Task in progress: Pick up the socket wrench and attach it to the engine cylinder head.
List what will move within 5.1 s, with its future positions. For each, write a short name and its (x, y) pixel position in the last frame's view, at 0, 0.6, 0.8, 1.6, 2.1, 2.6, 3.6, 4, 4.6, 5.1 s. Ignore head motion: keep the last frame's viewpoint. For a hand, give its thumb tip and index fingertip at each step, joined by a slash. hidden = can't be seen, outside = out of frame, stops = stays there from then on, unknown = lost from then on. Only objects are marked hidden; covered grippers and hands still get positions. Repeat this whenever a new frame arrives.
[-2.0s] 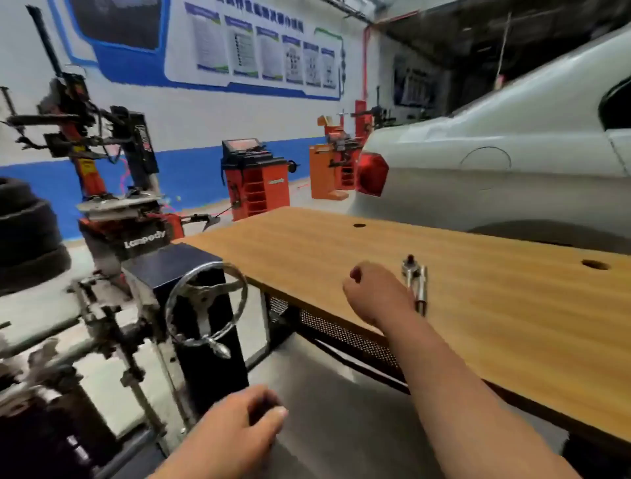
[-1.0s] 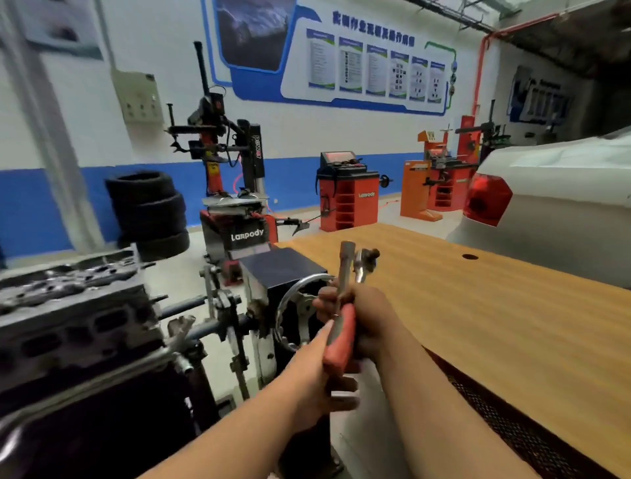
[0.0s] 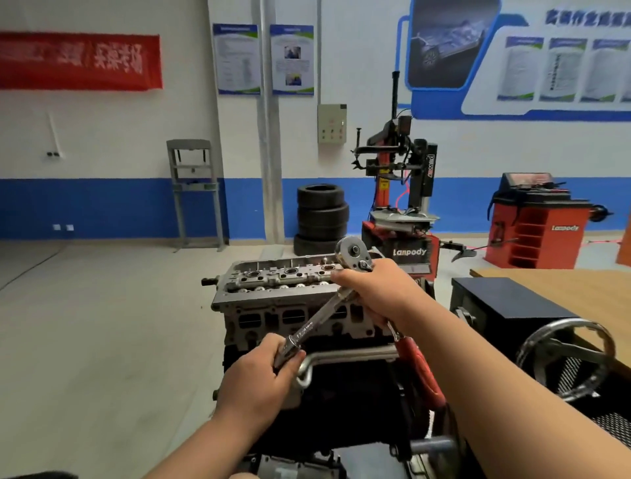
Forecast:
red-handled ratchet wrench: (392, 328) (421, 307) (431, 322) (469, 358) (582, 341) (548, 309) (582, 316) (592, 323) (582, 330) (590, 327)
steel extension bar: (326, 310) (335, 287) (343, 297) (380, 347) (518, 269) (518, 270) (511, 262) (539, 279) (524, 265) (509, 259)
steel bit socket: (285, 353) (304, 325) (307, 332) (325, 348) (229, 295) (446, 308) (500, 275) (512, 283) (508, 281) (503, 290)
left hand: (300, 350)/(283, 361) (315, 322)/(296, 339) (319, 328)/(297, 346) (333, 337)/(317, 345) (239, 290)/(226, 313) (459, 311)/(443, 323) (508, 285)/(501, 280) (511, 295)/(513, 286) (514, 289)/(510, 285) (511, 295)/(508, 294)
right hand: (330, 273)/(349, 289) (376, 231)/(374, 269) (383, 235)/(384, 277) (372, 342)/(376, 337) (518, 286)/(512, 305) (510, 289)/(518, 292) (548, 269)/(548, 278) (550, 266)/(541, 286) (556, 277)/(540, 293) (543, 275)/(543, 295)

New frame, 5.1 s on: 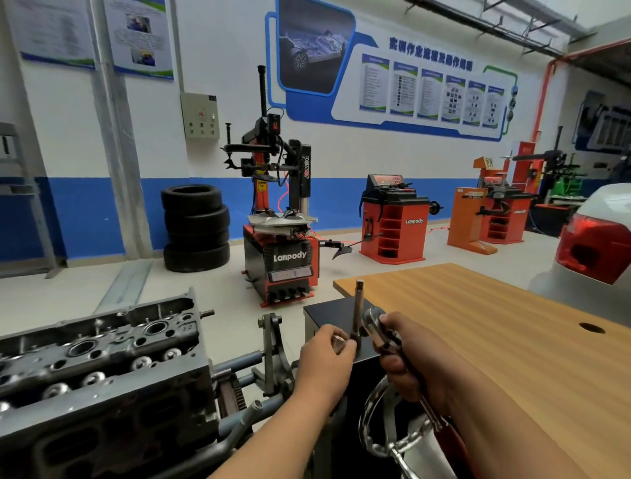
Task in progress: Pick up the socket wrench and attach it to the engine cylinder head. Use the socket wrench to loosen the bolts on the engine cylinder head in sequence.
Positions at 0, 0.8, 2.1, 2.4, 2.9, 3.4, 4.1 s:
red-handled ratchet wrench: (425, 405) (210, 384) (231, 319) (238, 314) (247, 262) (229, 245) outside
steel bit socket: (338, 344) hidden (191, 309) (188, 309) hidden hidden hidden
left hand: (353, 338)/(349, 339) (104, 294)/(129, 323) (186, 264)/(206, 290) (184, 263)/(204, 293) (193, 268)/(209, 295) (123, 243)/(153, 269) outside
right hand: (378, 317)/(379, 348) (96, 317)/(138, 373) (233, 360)/(224, 328) (248, 336)/(238, 326) (278, 255)/(267, 257) (246, 242)/(249, 241) outside

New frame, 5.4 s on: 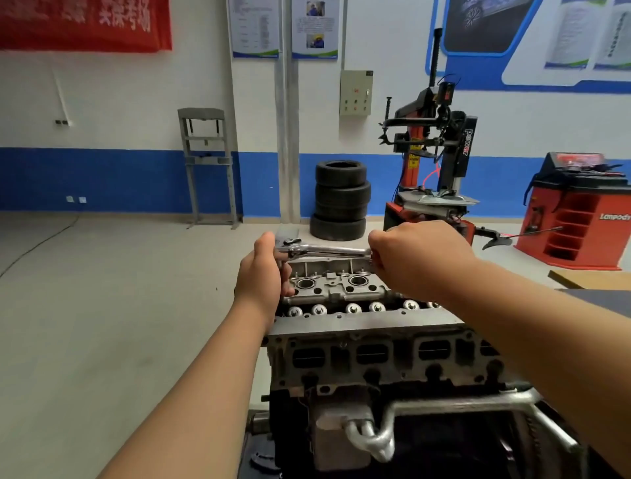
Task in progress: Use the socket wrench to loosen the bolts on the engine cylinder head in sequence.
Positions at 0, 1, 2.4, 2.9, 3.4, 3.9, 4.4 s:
red-handled ratchet wrench: (365, 253) (370, 219) (350, 241) (311, 211) (412, 230) (387, 254) (411, 226)
left hand: (268, 235)/(285, 258) (283, 192)/(296, 219) (266, 216)/(282, 236) (282, 217)/(292, 237) (330, 209)/(344, 234) (324, 211)/(342, 235) (327, 215)/(341, 237)
right hand: (375, 249)/(384, 250) (372, 214)/(383, 220) (355, 240)/(362, 241) (318, 210)/(317, 211) (415, 235)/(426, 233) (409, 273)/(407, 260) (414, 223)/(425, 226)

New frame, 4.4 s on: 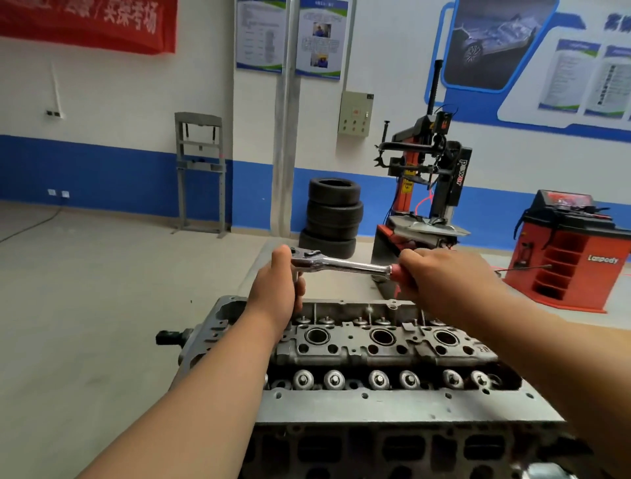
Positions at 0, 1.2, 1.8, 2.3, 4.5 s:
red-handled ratchet wrench: (387, 271) (448, 280) (433, 301) (443, 292) (479, 314)
steel bit socket: hidden hidden (351, 286) hidden (411, 289)
left hand: (286, 248)/(303, 276) (347, 238)/(359, 264) (348, 248)/(364, 268) (352, 251)/(359, 272) (400, 250)/(425, 272)
right hand: (392, 267)/(406, 271) (477, 286)/(493, 294) (469, 319)/(492, 325) (466, 301)/(487, 310) (509, 359)/(505, 342)

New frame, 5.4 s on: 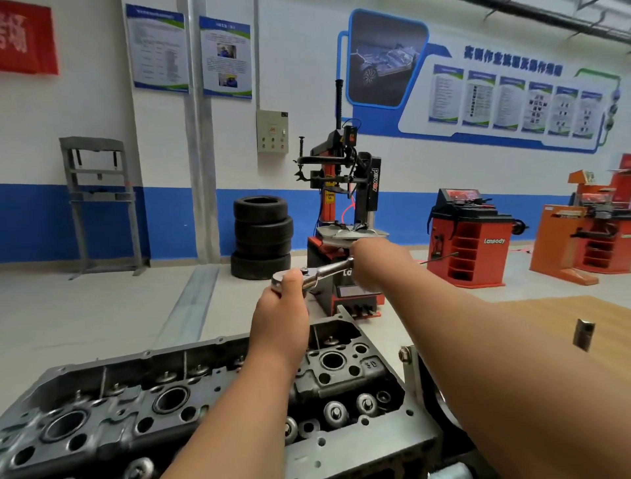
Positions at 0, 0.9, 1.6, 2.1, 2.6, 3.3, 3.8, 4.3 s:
red-handled ratchet wrench: (348, 264) (456, 313) (435, 317) (437, 311) (389, 262) (433, 307) (418, 323) (384, 262)
left hand: (290, 267)/(304, 294) (363, 259)/(368, 281) (356, 261)/(376, 284) (354, 261)/(370, 284) (381, 275)/(374, 288) (368, 284)/(369, 283) (354, 289)/(359, 293) (372, 288)/(372, 311)
right hand: (364, 267)/(356, 264) (491, 329)/(530, 339) (466, 343)/(454, 328) (468, 330)/(461, 322) (401, 265)/(395, 261) (470, 335)/(455, 309) (461, 369)/(437, 336) (399, 271)/(392, 257)

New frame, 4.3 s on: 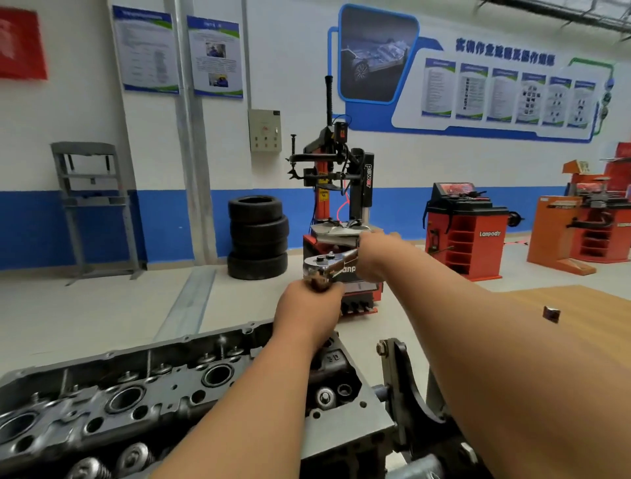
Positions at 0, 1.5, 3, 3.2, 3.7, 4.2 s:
red-handled ratchet wrench: (353, 255) (377, 259) (401, 272) (370, 257) (374, 260) (366, 302)
left hand: (338, 281)/(337, 303) (360, 287)/(358, 291) (354, 288)/(355, 285) (350, 289)/(349, 288) (345, 290)/(347, 291) (327, 279)/(335, 283)
right hand: (370, 263)/(364, 250) (392, 263)/(396, 266) (427, 285)/(414, 276) (389, 264)/(386, 261) (399, 272)/(392, 255) (390, 352)/(385, 312)

